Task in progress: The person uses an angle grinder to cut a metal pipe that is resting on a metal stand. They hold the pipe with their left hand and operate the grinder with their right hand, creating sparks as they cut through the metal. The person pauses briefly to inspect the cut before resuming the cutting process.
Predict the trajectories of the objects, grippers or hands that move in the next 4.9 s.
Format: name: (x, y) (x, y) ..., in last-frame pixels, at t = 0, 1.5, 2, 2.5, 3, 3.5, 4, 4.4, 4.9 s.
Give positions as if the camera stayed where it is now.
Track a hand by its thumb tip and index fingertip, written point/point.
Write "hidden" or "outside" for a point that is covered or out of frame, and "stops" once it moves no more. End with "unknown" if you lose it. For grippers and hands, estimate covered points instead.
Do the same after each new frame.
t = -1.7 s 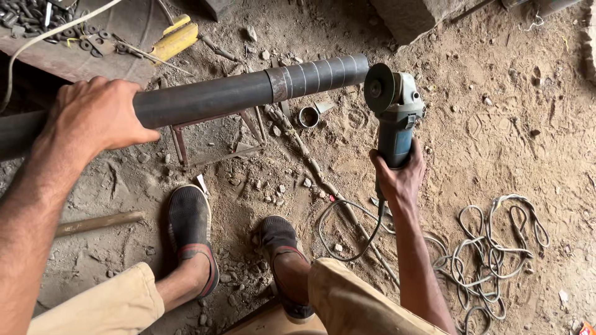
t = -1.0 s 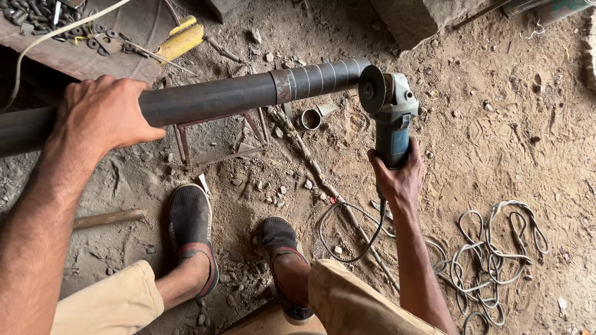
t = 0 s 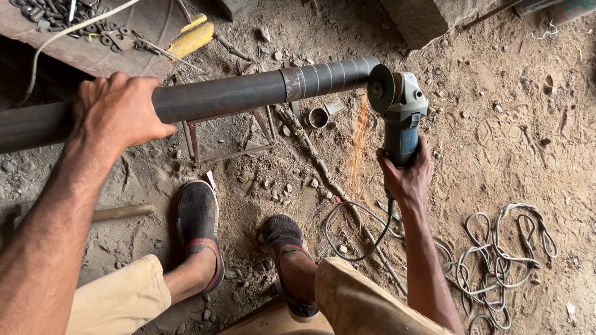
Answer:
left hand: (169, 132)/(153, 96) (169, 123)/(153, 94) (168, 111)/(151, 86) (167, 127)/(149, 104) (166, 127)/(149, 102) (163, 135)/(146, 104) (170, 132)/(149, 100) stops
right hand: (379, 150)/(405, 141) (378, 149)/(403, 142) (381, 153)/(405, 144) (378, 161)/(401, 153) (377, 152)/(402, 145) stops

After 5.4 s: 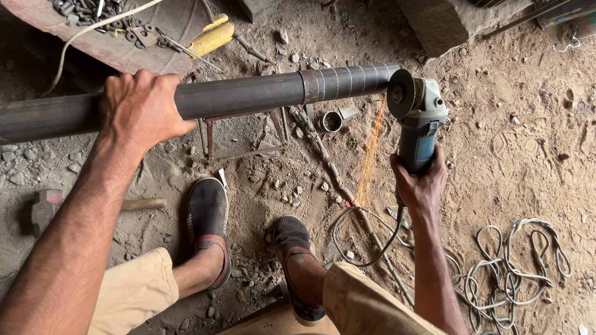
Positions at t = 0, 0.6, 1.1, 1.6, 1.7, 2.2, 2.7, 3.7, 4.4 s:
left hand: (190, 124)/(172, 88) (192, 122)/(172, 87) (192, 120)/(174, 86) (195, 118)/(174, 85) (195, 117)/(174, 84) (194, 114)/(175, 82) (197, 111)/(174, 82) (193, 121)/(175, 85) (194, 121)/(176, 84)

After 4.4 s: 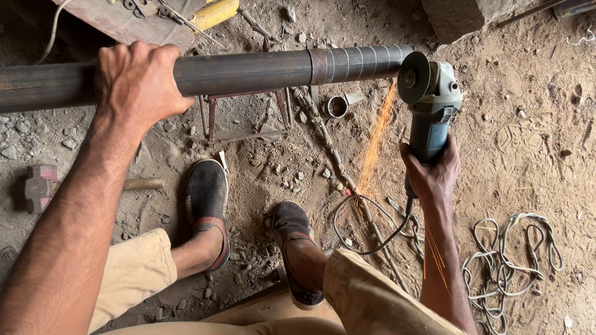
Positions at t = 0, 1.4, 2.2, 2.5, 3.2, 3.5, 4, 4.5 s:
left hand: (191, 99)/(172, 58) (193, 92)/(175, 56) (193, 90)/(172, 53) (193, 88)/(173, 52) (194, 80)/(173, 49) (195, 82)/(172, 48) (192, 80)/(171, 49) (186, 73)/(169, 52)

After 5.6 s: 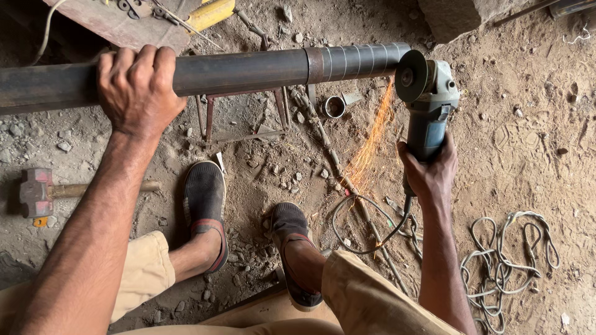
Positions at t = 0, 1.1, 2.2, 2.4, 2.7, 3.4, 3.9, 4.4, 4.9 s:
left hand: (180, 69)/(163, 57) (180, 93)/(161, 64) (184, 90)/(165, 61) (185, 85)/(167, 61) (186, 85)/(167, 58) (184, 83)/(165, 52) (183, 80)/(164, 51) stops
right hand: (402, 147)/(426, 139) (402, 147)/(430, 139) (402, 147)/(429, 138) (402, 146)/(428, 139) (404, 148)/(429, 140) (404, 146)/(433, 137) (404, 144)/(429, 137) (405, 145)/(432, 135) (404, 141)/(439, 129)

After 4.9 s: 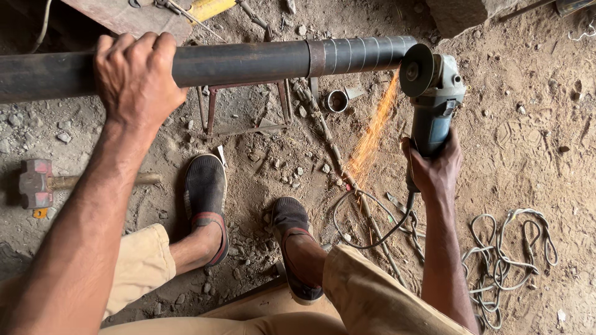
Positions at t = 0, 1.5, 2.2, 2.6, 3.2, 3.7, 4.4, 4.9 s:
left hand: (181, 71)/(164, 49) (181, 87)/(163, 52) (180, 83)/(164, 50) (180, 80)/(165, 49) (182, 71)/(164, 43) (173, 90)/(165, 37) (176, 82)/(157, 50) (179, 80)/(157, 49)

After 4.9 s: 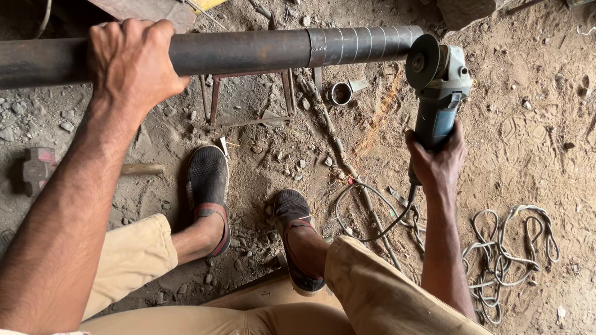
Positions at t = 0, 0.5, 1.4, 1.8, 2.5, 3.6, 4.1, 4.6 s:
left hand: (182, 73)/(161, 41) (182, 70)/(162, 40) (172, 83)/(165, 42) (171, 80)/(160, 42) (177, 79)/(161, 37) (178, 70)/(159, 39) (182, 69)/(159, 35) (174, 63)/(161, 34)

